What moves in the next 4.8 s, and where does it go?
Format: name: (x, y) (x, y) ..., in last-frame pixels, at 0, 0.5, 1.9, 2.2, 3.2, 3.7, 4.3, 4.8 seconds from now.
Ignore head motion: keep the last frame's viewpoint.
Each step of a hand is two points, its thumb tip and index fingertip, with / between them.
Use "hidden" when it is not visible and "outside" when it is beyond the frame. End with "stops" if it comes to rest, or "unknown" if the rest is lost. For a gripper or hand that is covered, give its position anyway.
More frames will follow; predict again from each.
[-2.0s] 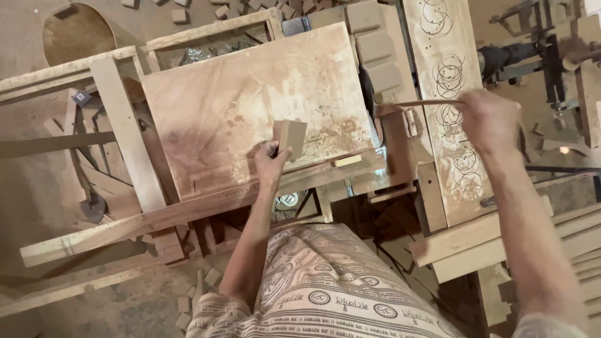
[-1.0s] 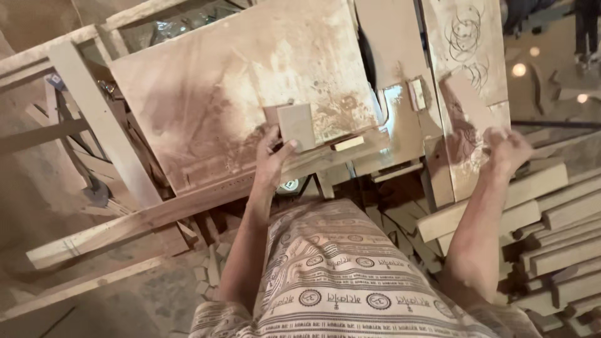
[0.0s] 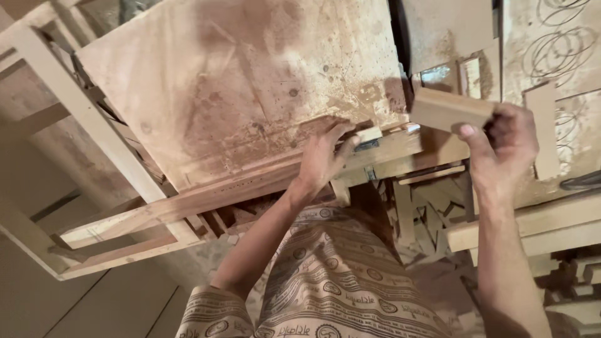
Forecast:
thin flat wooden push stick: (544, 131) (544, 131) (544, 131) (544, 131) (544, 131) (544, 131) (544, 131) (565, 123)
plywood saw sled with long fence: (249, 80) (249, 80) (249, 80) (249, 80) (247, 60) outside (244, 75) (240, 79)
short wooden block: (453, 113) (457, 108) (404, 108) (402, 106) (398, 93) (382, 31) (395, 96) (390, 87)
left hand: (357, 139)/(354, 126) (371, 151)/(395, 126) (386, 115)/(390, 93) (398, 116)/(393, 90) (393, 101)/(389, 76) (394, 33)/(388, 3) (401, 101)/(395, 69) (378, 94)/(377, 74)
right hand: (466, 125)/(488, 109) (475, 116)/(489, 102) (425, 110)/(435, 96) (425, 112)/(433, 97) (367, 138)/(362, 154) (352, 78)/(351, 94) (528, 143)/(533, 141) (534, 144)/(563, 146)

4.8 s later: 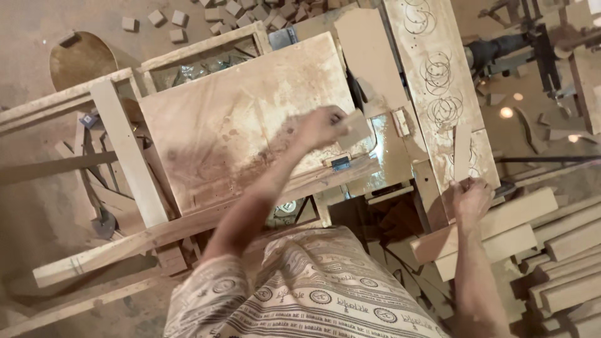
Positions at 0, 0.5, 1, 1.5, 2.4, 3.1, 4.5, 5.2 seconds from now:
thin flat wooden push stick: (462, 155) (463, 121) (382, 79) (455, 154) stops
plywood saw sled with long fence: (252, 127) (252, 127) (252, 127) (252, 127) (258, 128) (261, 118) (258, 119) (256, 99)
medium wooden plank: (488, 252) (488, 252) (488, 252) (488, 252) (498, 278) (307, 147) (331, 152) (329, 130)
left hand: (344, 132)/(343, 122) (253, 4)/outside (247, 136)/(239, 126) (252, 142)/(247, 132) (320, 166)/(318, 171) (295, 144)/(298, 134) (305, 156)/(306, 145) (302, 134)/(303, 124)
right hand: (454, 179)/(472, 180) (493, 141)/(497, 143) (408, 80)/(404, 80) (460, 177)/(463, 178) (510, 271)/(524, 288) (317, 147)/(310, 136) (331, 181)/(327, 197) (326, 162)/(321, 176)

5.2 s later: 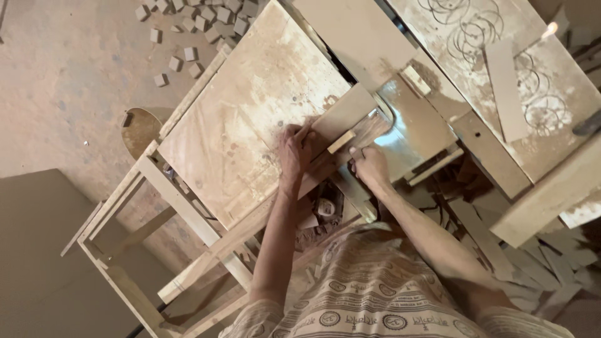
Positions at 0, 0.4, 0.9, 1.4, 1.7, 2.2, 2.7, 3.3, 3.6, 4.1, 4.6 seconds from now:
plywood saw sled with long fence: (257, 116) (251, 112) (267, 132) (263, 125) (230, 97) (266, 134) (267, 135) (234, 104) (261, 135) (256, 155) (256, 155)
medium wooden plank: (336, 118) (323, 108) (359, 121) (366, 107) (309, 80) (352, 130) (377, 108) (324, 79) (363, 116) (381, 123) (401, 47)
left hand: (313, 132)/(310, 121) (301, 111)/(296, 108) (333, 142)/(329, 126) (340, 125)/(337, 108) (305, 84)/(293, 78) (335, 150)/(327, 132) (361, 126)/(352, 109) (328, 84)/(311, 72) (358, 126)/(350, 110) (376, 128)/(375, 117) (353, 156)/(348, 143)
right hand: (351, 147)/(353, 163) (341, 130)/(344, 146) (364, 157)/(369, 172) (358, 151)/(368, 163) (322, 106)/(336, 112) (370, 158)/(378, 172) (366, 155)/(372, 171) (330, 114)/(340, 117) (367, 151)/(379, 159) (385, 154)/(382, 128) (408, 46)/(429, 30)

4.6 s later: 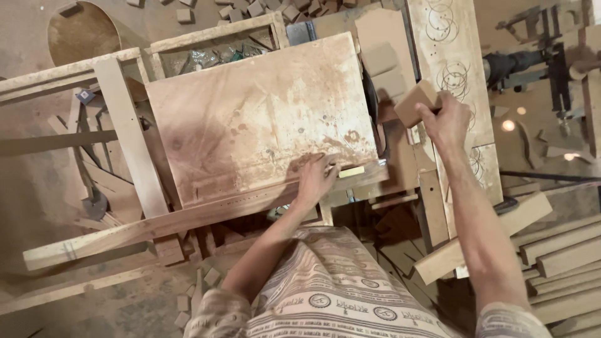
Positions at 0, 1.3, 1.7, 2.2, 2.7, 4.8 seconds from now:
plywood saw sled with long fence: (263, 122) (263, 122) (263, 122) (266, 120) (259, 88) (274, 112)
medium wooden plank: (417, 103) (375, 153) (375, 152) (375, 151) (370, 122) hidden
long wooden plank: (483, 238) (483, 238) (483, 238) (483, 238) (483, 238) (433, 211)
left hand: (336, 168)/(334, 156) (357, 156)/(361, 142) (367, 167)/(363, 144) (354, 199)/(366, 156) (349, 170)/(360, 125) unknown
right hand: (419, 106)/(436, 103) (388, 156)/(401, 150) (387, 161)/(397, 156) (398, 164)/(395, 133) (394, 132)/(388, 100) (423, 244)/(451, 226)

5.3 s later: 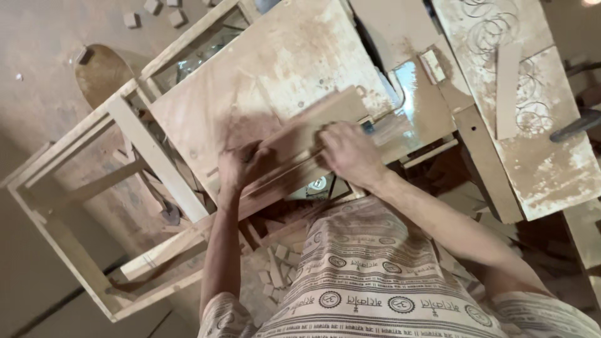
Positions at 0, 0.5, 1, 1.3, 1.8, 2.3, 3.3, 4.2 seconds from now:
plywood saw sled with long fence: (268, 100) (268, 100) (268, 100) (271, 90) (265, 76) (256, 77) (268, 92) (265, 95)
long wooden plank: (293, 139) (293, 133) (323, 135) (319, 137) (313, 124) (301, 117) (335, 121) (314, 135)
left hand: (268, 148)/(263, 139) (271, 143)/(267, 138) (301, 141)/(297, 134) (300, 137)/(299, 128) (296, 130)/(297, 115) (287, 116)/(289, 102) (324, 110)/(330, 106) (312, 130)/(314, 113)
right hand: (326, 146)/(326, 131) (355, 145)/(351, 134) (366, 161)/(369, 163) (364, 148)/(361, 164) (353, 137)/(351, 154) (348, 120)/(345, 137) (361, 136)/(361, 154) (368, 136)/(367, 153)

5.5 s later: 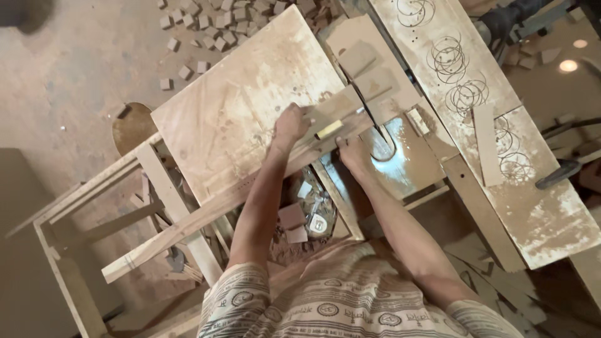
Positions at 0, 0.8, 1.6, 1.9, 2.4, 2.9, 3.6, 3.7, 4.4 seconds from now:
thin flat wooden push stick: (487, 146) (487, 146) (487, 146) (487, 146) (487, 146) (487, 146) (487, 146) (487, 141) (502, 114)
plywood saw sled with long fence: (252, 110) (273, 148) (252, 112) (271, 148) (274, 148) (263, 130) (272, 153) stops
long wooden plank: (302, 130) (358, 157) (323, 121) (351, 162) (375, 146) (366, 124) (372, 153) (374, 151) (327, 173)
left hand: (315, 121)/(315, 105) (349, 164)/(349, 145) (328, 122)/(323, 110) (343, 165)/(336, 153) (366, 153)/(359, 142) (352, 131)/(343, 120) (369, 159)/(362, 146) (370, 161)/(361, 150) (325, 183)/(320, 179)
right hand: (337, 136)/(340, 147) (365, 183)/(372, 199) (341, 141)/(346, 142) (366, 185)/(372, 199) (365, 184)/(366, 200) (352, 162)/(353, 177) (457, 161)/(462, 164) (488, 161)/(504, 159) (527, 127)/(529, 118)

